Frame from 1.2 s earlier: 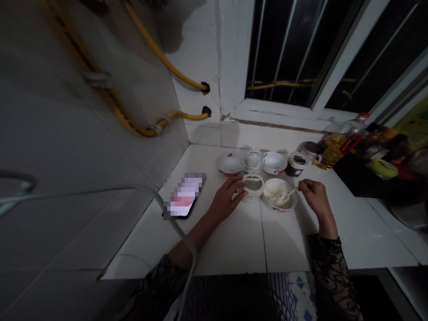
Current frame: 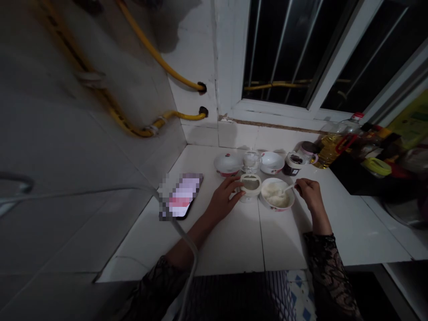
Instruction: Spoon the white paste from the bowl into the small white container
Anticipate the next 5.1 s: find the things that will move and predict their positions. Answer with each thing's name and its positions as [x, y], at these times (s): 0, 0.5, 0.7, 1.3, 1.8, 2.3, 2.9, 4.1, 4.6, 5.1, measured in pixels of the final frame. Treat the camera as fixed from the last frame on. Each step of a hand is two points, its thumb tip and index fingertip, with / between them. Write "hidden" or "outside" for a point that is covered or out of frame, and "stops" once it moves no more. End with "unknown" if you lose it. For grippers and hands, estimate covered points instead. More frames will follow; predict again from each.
small white plastic spoon: [286, 190] [277, 177] [263, 179] [280, 189] [282, 190] [281, 189] [284, 184] [280, 189] stops
right hand: [296, 179]/[295, 188] [291, 169]/[289, 180] [278, 175]/[274, 184] [288, 180]/[289, 186] [289, 182]/[290, 190] [289, 181]/[289, 190] [294, 177]/[294, 185] [287, 180]/[287, 186] [284, 182]/[285, 190] [290, 180]/[290, 188]

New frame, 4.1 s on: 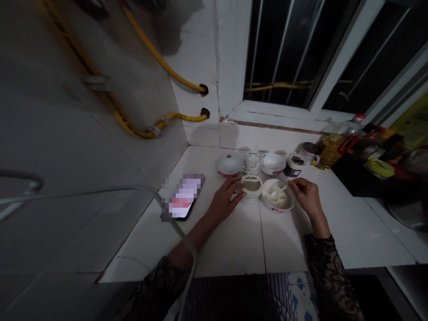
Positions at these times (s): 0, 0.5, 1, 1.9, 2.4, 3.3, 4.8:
small white plastic spoon: [282, 190] [280, 191] [283, 189] [254, 189] [282, 186] [283, 187] [275, 190]
right hand: [288, 181]/[289, 188] [286, 183]/[286, 192] [291, 181]/[292, 189] [265, 190]/[262, 190] [294, 178]/[292, 185] [291, 180]/[290, 189] [282, 183]/[281, 191]

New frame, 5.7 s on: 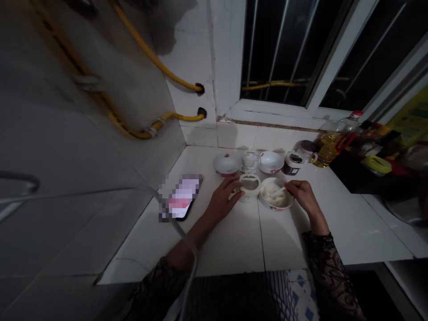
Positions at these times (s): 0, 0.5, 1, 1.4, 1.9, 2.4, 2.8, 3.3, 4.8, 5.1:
small white plastic spoon: [278, 192] [283, 187] [282, 187] [265, 178] [279, 185] [280, 192] [283, 191] [281, 192] [280, 183] [278, 192]
right hand: [284, 184]/[285, 193] [288, 180]/[291, 189] [289, 179]/[292, 188] [280, 174]/[278, 184] [292, 177]/[292, 186] [286, 184]/[292, 194] [290, 182]/[293, 191] [286, 182]/[289, 192] [292, 176]/[291, 186] [284, 184]/[286, 194]

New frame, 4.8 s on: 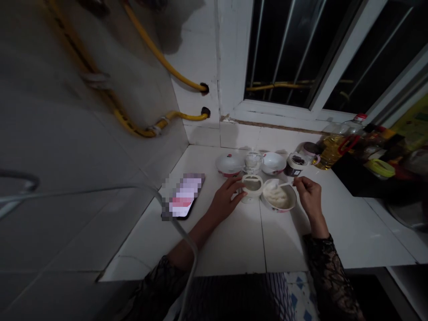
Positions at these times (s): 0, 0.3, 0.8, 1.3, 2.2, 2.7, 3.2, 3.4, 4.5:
small white plastic spoon: [283, 185] [280, 193] [278, 193] [284, 190] [271, 181] [278, 188] [282, 188] [283, 184] [274, 188]
right hand: [295, 178]/[293, 188] [287, 186]/[288, 195] [284, 185]/[285, 195] [291, 182]/[292, 191] [287, 179]/[283, 186] [285, 182]/[284, 192] [292, 181]/[291, 190] [293, 176]/[292, 186] [281, 184]/[278, 190]

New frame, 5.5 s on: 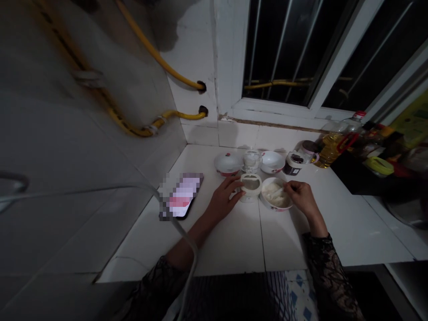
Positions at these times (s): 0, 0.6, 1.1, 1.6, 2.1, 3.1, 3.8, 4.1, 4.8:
small white plastic spoon: [278, 192] [284, 188] [284, 186] [257, 184] [282, 186] [278, 190] [273, 180] [261, 184] [279, 189]
right hand: [285, 184]/[287, 194] [291, 181]/[292, 190] [292, 179]/[293, 187] [270, 184]/[267, 188] [293, 178]/[291, 187] [286, 183]/[286, 192] [286, 174]/[283, 185] [276, 182]/[273, 188] [283, 183]/[282, 191]

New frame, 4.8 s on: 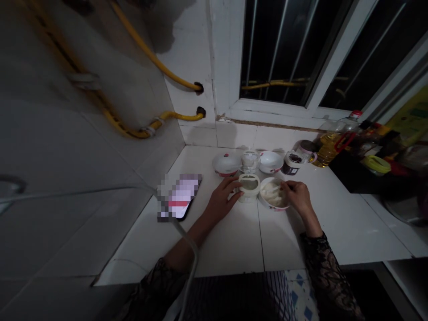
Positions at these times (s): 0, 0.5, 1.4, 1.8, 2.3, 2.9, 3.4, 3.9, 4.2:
small white plastic spoon: [277, 189] [278, 190] [254, 186] [284, 191] [279, 191] [283, 191] [284, 190] [285, 189] [284, 183]
right hand: [281, 183]/[280, 191] [284, 182]/[284, 191] [268, 184]/[267, 190] [293, 180]/[295, 191] [284, 185]/[290, 196] [291, 181]/[293, 192] [293, 182]/[292, 191] [294, 181]/[294, 189] [293, 176]/[293, 185]

